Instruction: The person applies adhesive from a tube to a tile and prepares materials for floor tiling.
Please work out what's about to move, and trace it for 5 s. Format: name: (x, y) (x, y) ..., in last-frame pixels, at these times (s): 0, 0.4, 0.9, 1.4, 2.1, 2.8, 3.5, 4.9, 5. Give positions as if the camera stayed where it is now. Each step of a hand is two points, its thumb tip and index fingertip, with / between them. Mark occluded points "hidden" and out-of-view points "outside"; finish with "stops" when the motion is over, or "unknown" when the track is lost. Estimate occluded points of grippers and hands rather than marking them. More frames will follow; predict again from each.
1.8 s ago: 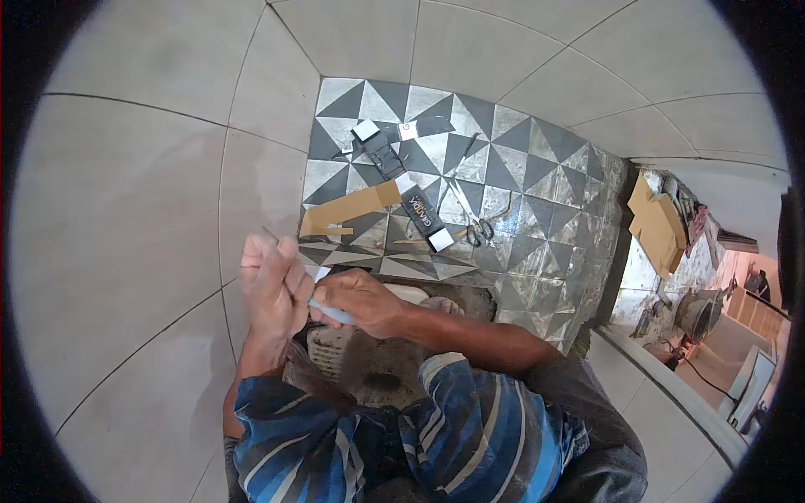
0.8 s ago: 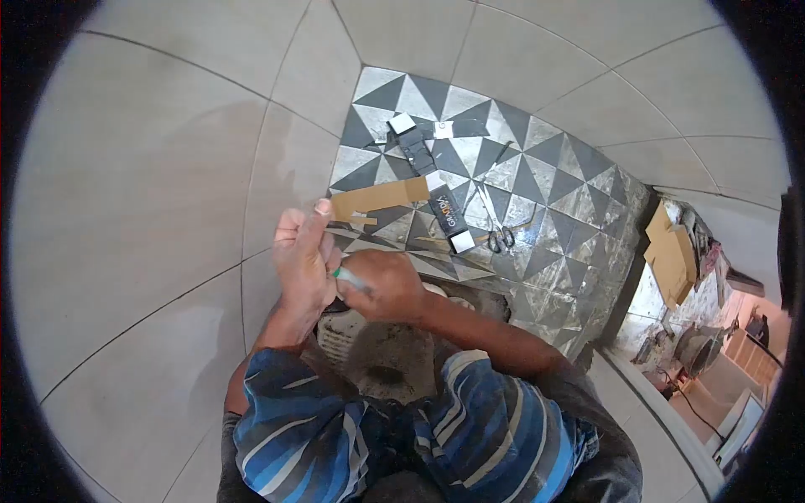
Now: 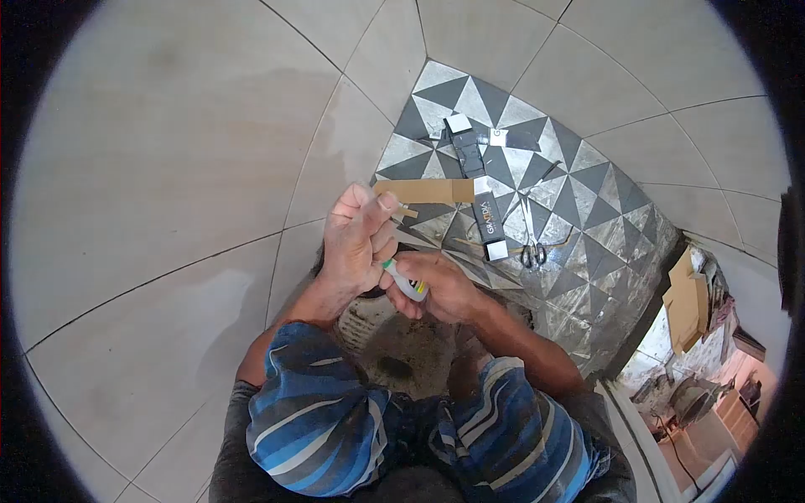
small white glue bottle: (409, 284) (410, 265) (421, 260) (423, 249) (432, 258) (438, 272) (449, 244) (447, 256) (448, 257)
green bottle cap: (386, 264) (386, 257) (395, 239) (377, 235) (395, 261) (410, 266) (347, 275) (330, 272) (330, 272)
black cardboard piece with white flap: hidden hidden (392, 271) (392, 271) (392, 271) (392, 271) (392, 271) (380, 280) (378, 281)
left hand: (382, 192)/(362, 213) (370, 181)/(357, 206) (389, 241)/(400, 226) (394, 238)/(392, 231) (409, 269)/(407, 253) (407, 276)/(402, 264) (348, 281)/(343, 273) (379, 290)/(382, 268) (380, 291)/(381, 267)
right hand: (398, 269)/(394, 278) (388, 269)/(399, 251) (423, 243)/(405, 249) (412, 257)/(415, 236) (429, 255)/(420, 249) (435, 264)/(425, 266) (453, 254)/(443, 241) (450, 253)/(445, 248) (451, 254)/(446, 249)

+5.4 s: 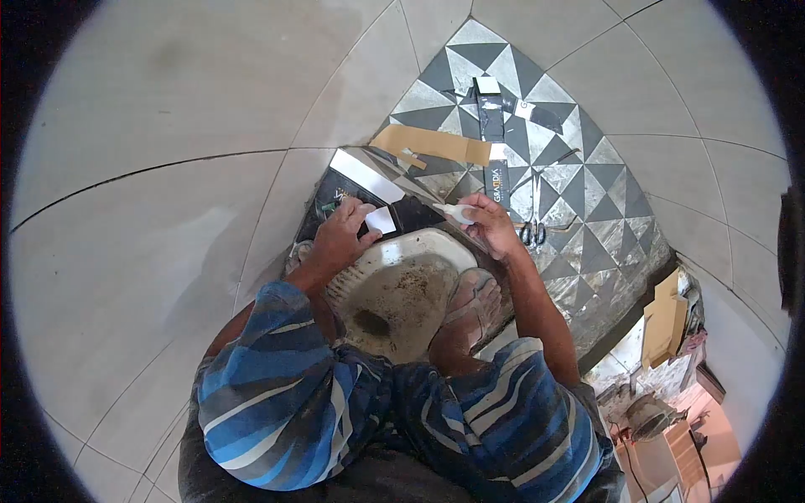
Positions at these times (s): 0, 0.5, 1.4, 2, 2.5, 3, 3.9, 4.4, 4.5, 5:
left hand: (377, 236)/(371, 208) (378, 236)/(370, 208) (378, 236)/(379, 206) (370, 231)/(376, 207) (373, 230)/(369, 212) (371, 219)/(365, 211) stops

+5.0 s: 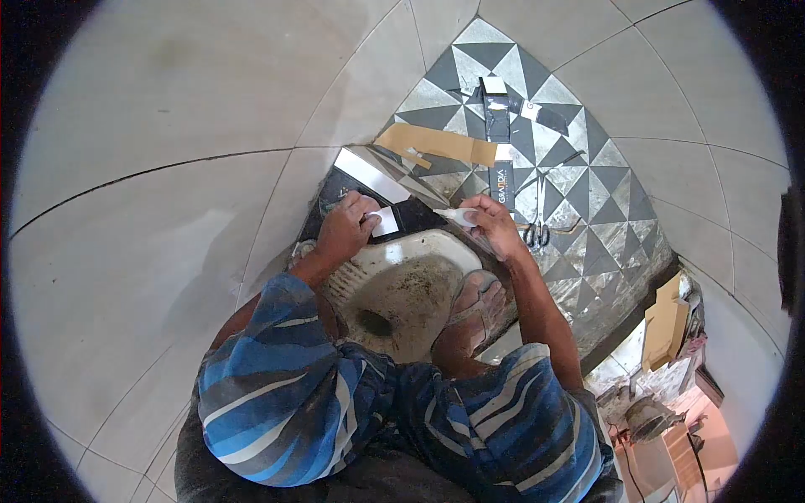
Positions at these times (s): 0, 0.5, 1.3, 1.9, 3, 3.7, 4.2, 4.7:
small white glue bottle: (462, 216) (464, 214) (448, 189) (440, 187) stops
left hand: (376, 219)/(373, 211) (377, 220)/(373, 210) (377, 221)/(371, 215) (377, 220)/(373, 216) (389, 240)/(374, 214) (390, 238)/(374, 211) (390, 230)/(374, 212) (384, 223)/(371, 214)
right hand: (466, 214)/(461, 210) (468, 211)/(464, 208) (448, 205)/(453, 193) (435, 213)/(438, 186) (433, 210)/(436, 190) stops

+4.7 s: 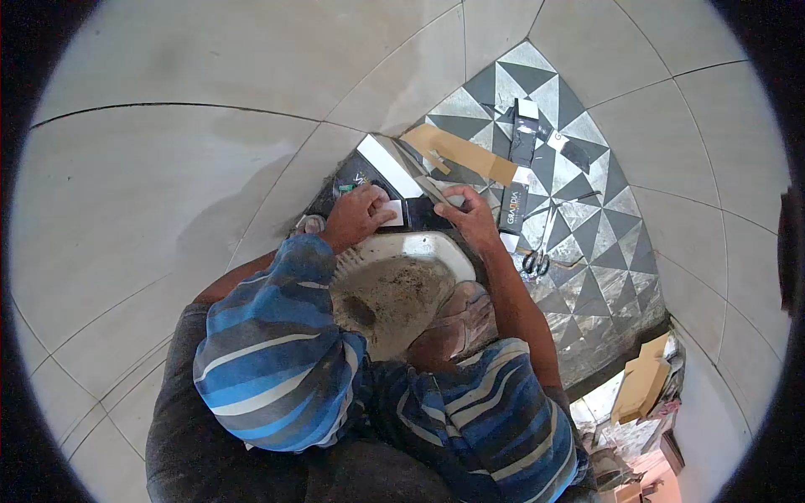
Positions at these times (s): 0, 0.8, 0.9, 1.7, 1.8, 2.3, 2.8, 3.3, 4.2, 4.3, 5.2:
small white glue bottle: (453, 199) (452, 198) (453, 198) (454, 192) (436, 187) (402, 185) (390, 186) (397, 181) (367, 191) (366, 198) (367, 186)
left hand: (392, 215)/(382, 203) (394, 215)/(381, 205) (395, 215)/(381, 204) (379, 224)/(383, 219) (379, 225)/(382, 220) (378, 226)/(388, 217) (375, 228)/(384, 220) (376, 228)/(386, 217) (385, 254)/(378, 226) (383, 258)/(371, 241) (386, 266)/(383, 217)
right hand: (439, 209)/(446, 198) (437, 209)/(444, 199) (438, 208)/(444, 198) (446, 205)/(448, 199) (444, 198)/(442, 192) (399, 191)/(397, 178) (391, 191)/(390, 182) (396, 189)/(394, 180) (368, 204)/(370, 192) (369, 212)/(372, 200) (369, 201)/(370, 189)

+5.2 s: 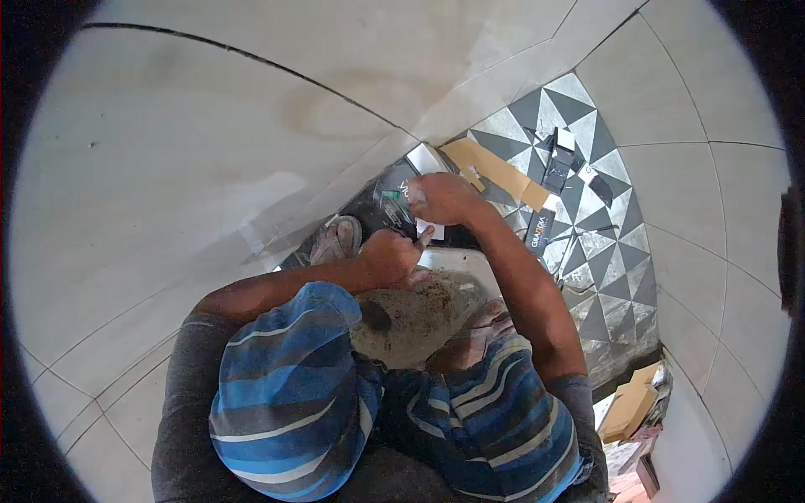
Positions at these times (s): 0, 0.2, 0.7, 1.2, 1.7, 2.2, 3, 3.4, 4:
small white glue bottle: (415, 196) (423, 192) (421, 193) (419, 190) (436, 193) (467, 193) (521, 229) (515, 227) (467, 192)
right hand: (417, 212)/(416, 200) (418, 204)/(420, 193) (418, 207)/(420, 195) (418, 206)/(423, 195) (428, 202)/(432, 195) (459, 203)/(458, 196) (525, 229)/(524, 222) (520, 229)/(518, 219) (465, 203)/(464, 185)

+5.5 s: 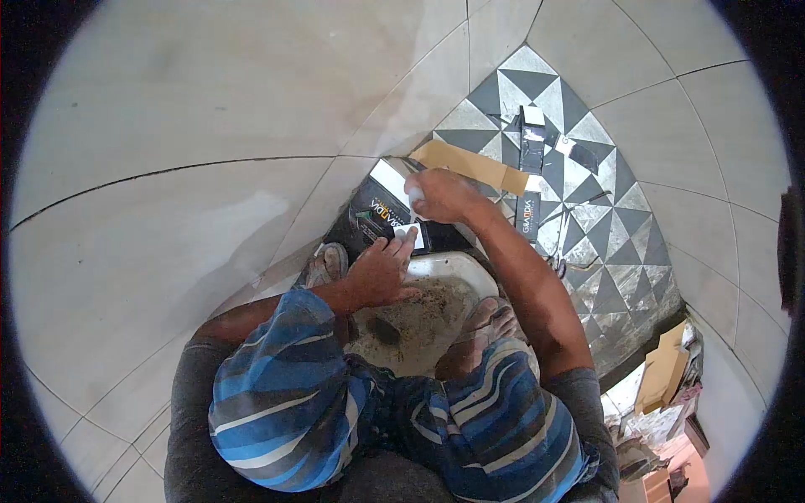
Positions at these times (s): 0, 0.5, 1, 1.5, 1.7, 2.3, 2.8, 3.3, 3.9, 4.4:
small white glue bottle: (415, 196) (413, 196) (413, 198) (418, 199) (434, 192) (464, 214) (474, 213) stops
left hand: (414, 293)/(408, 238) (414, 291)/(401, 247) (412, 293)/(401, 247) (414, 291)/(404, 248) (413, 289)/(403, 249) (412, 287)/(406, 240) (413, 281)/(406, 239) (397, 280)/(398, 245) (407, 293)/(396, 244) (410, 293)/(396, 246)
right hand: (419, 207)/(413, 194) (415, 205)/(412, 192) (417, 205)/(415, 198) (425, 208)/(422, 199) (434, 204)/(430, 190) (465, 218)/(461, 207) (478, 217)/(475, 207) stops

